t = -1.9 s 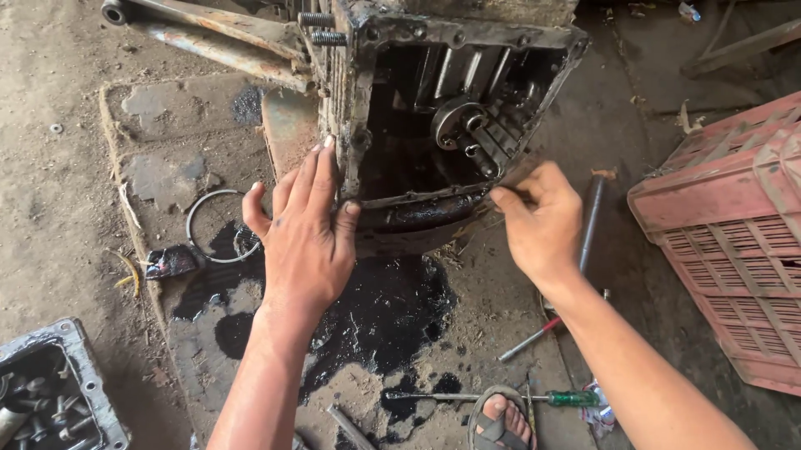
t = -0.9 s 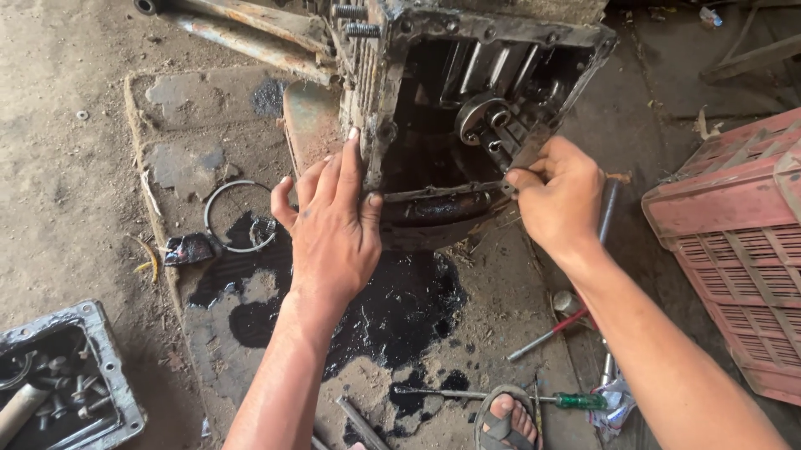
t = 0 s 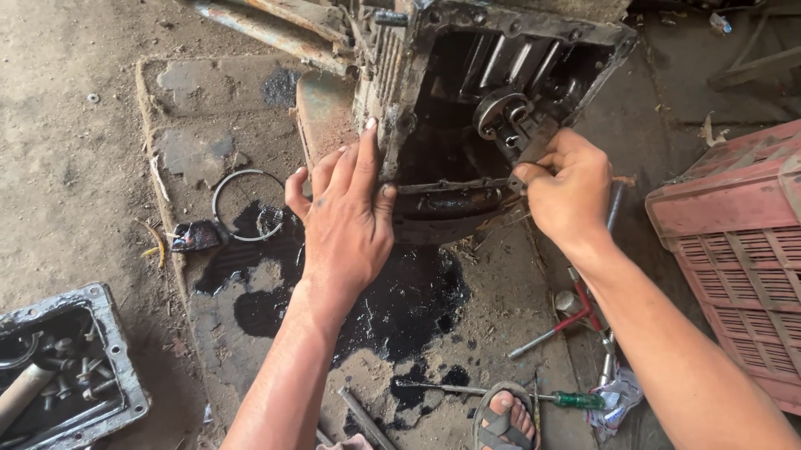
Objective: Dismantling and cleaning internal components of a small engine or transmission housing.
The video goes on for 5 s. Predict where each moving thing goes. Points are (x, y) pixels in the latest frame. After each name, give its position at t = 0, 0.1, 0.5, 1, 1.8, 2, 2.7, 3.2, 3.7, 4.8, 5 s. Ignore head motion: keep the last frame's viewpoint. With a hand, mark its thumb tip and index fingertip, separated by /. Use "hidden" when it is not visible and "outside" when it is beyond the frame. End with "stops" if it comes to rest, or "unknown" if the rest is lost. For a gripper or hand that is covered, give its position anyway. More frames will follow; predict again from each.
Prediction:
small flat metal scraper blade: (533, 150) (533, 151) (529, 161) (526, 177) (489, 176) (479, 176) (537, 166) (510, 166) (522, 164) (527, 172) (520, 181)
left hand: (388, 187)/(366, 127) (388, 187)/(363, 127) (390, 190)/(367, 129) (388, 189)/(368, 129) (390, 188)/(367, 127) (390, 188)/(367, 127) (388, 187)/(366, 128) (387, 184)/(364, 123) (394, 182)/(367, 125) (491, 193)/(503, 170) (489, 187)/(505, 168)
right hand: (525, 169)/(525, 156) (523, 169)/(524, 156) (516, 176)/(520, 168) (521, 189)/(527, 180) (516, 178)/(511, 183) (511, 180)/(506, 182) (527, 182)/(530, 176) (512, 180)/(515, 184) (537, 184)/(535, 184) (559, 164)/(551, 166) (545, 177)/(538, 175)

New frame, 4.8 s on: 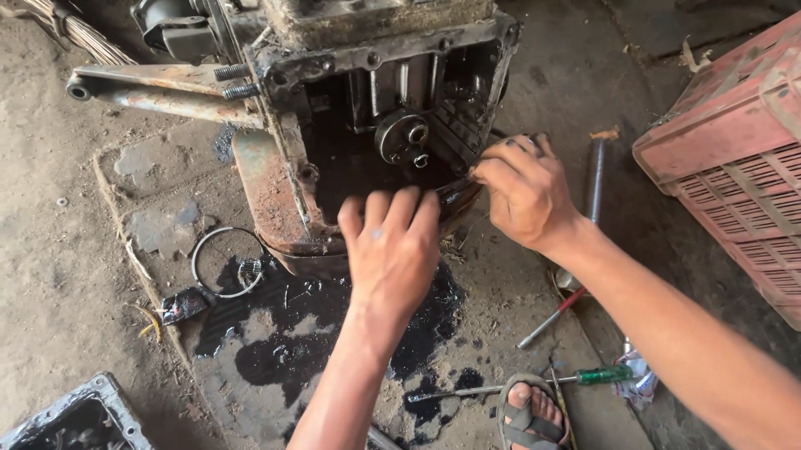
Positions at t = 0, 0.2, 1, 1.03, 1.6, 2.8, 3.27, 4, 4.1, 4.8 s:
small flat metal scraper blade: (461, 185) (456, 195) (547, 206) (546, 206) (532, 206) hidden hidden hidden hidden hidden
left hand: (426, 217)/(430, 192) (426, 209)/(437, 187) (458, 237)/(440, 211) (456, 237)/(438, 213) (407, 289)/(412, 278) (331, 204)/(275, 161) (331, 209)/(276, 165) (336, 207)/(282, 162) (336, 207)/(282, 165) (343, 204)/(284, 164)
right hand: (490, 170)/(482, 173) (480, 185)/(472, 184) (555, 211)/(559, 204) (554, 210)/(558, 204) (537, 216)/(536, 212) (450, 189)/(450, 185) (471, 179)/(459, 179) (461, 185)/(458, 185) (481, 176)/(475, 177) (488, 183)/(488, 179)

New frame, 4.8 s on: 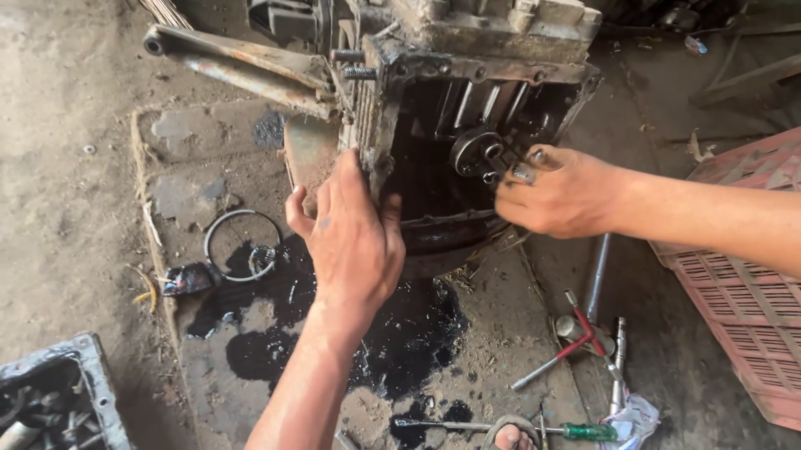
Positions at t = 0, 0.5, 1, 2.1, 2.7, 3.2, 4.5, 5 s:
left hand: (389, 198)/(345, 148) (302, 190)/(316, 140) (321, 204)/(320, 159) (326, 210)/(314, 163) (270, 213)/(293, 158) (262, 215)/(302, 162) (295, 218)/(315, 172) (299, 214)/(320, 168)
right hand: (525, 205)/(526, 201) (511, 210)/(514, 204) (495, 205)/(510, 204) (493, 205)/(486, 205) (477, 213)/(471, 218) (409, 215)/(409, 217) (404, 221)/(403, 226) (413, 221)/(416, 230)

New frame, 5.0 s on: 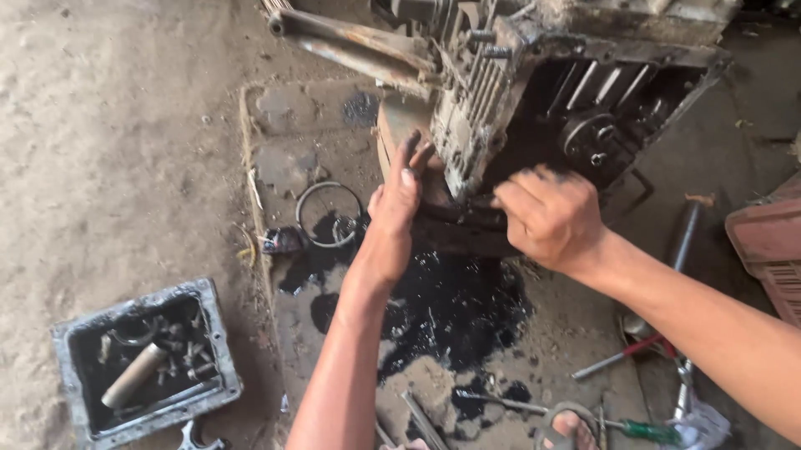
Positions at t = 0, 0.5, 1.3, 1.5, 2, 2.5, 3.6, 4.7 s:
small flat metal scraper blade: hidden hidden (499, 195) (498, 201) (483, 215) (483, 218) (477, 208) (553, 276)
left hand: (409, 177)/(415, 138) (414, 170)/(417, 133) (424, 169)/(423, 131) (426, 164)/(428, 133) (415, 163)/(429, 134) (411, 160)/(426, 129) (400, 155)/(419, 130) (465, 183)/(468, 178)
right hand: (505, 191)/(509, 199) (505, 194)/(507, 198) (505, 207)/(511, 194) (502, 211)/(505, 204) (481, 214)/(493, 207) (483, 219)/(492, 212) (487, 201)/(484, 207) (555, 278)/(550, 278)

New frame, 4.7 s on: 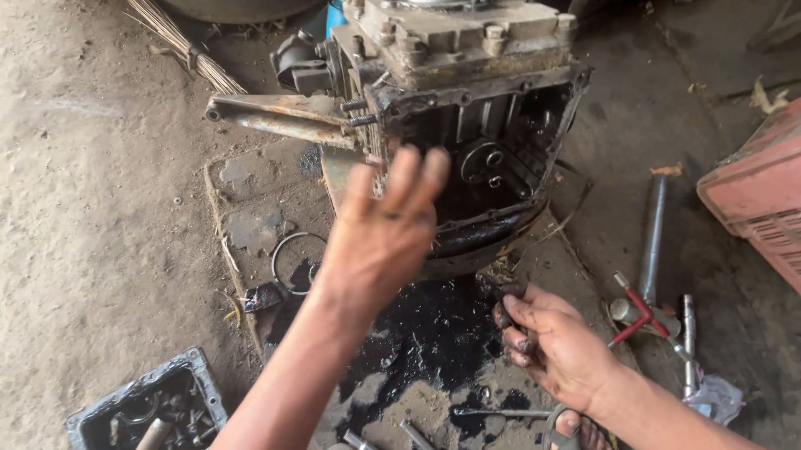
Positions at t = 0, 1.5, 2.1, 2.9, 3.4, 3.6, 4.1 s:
small flat metal scraper blade: (507, 297) (481, 281) (476, 281) (507, 237) (449, 258) (420, 279) (484, 246)
left hand: (396, 229)/(397, 223) (381, 355)/(402, 343) (425, 243)/(373, 245) (362, 301)/(336, 269) (359, 291)/(338, 252) (348, 298)/(334, 264) (351, 294)/(336, 268)
right hand: (509, 300)/(505, 300) (491, 287)/(484, 285) (488, 287)/(481, 282) (510, 251)/(513, 242) (457, 267)/(458, 262) (438, 286)/(436, 275) (486, 252)/(489, 244)

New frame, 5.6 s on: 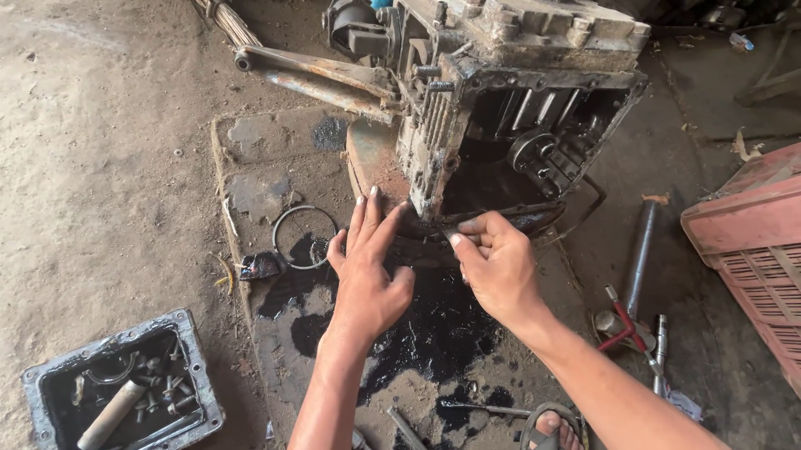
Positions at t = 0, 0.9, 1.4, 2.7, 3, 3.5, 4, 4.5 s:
small flat metal scraper blade: (452, 234) (458, 237) (471, 306) (500, 63) (528, 43) (491, 50) (474, 65) (465, 77)
left hand: (400, 274)/(400, 202) (416, 275)/(409, 223) (453, 313)/(444, 298) (452, 235)/(427, 180) (462, 244)/(425, 171) (443, 258)/(400, 184) stops
right hand: (454, 238)/(458, 236) (466, 245)/(466, 239) (478, 323)/(478, 309) (517, 75)/(514, 53) (538, 62)/(529, 39) (508, 61)/(503, 52) (501, 83)/(502, 70) (492, 94)/(488, 84)

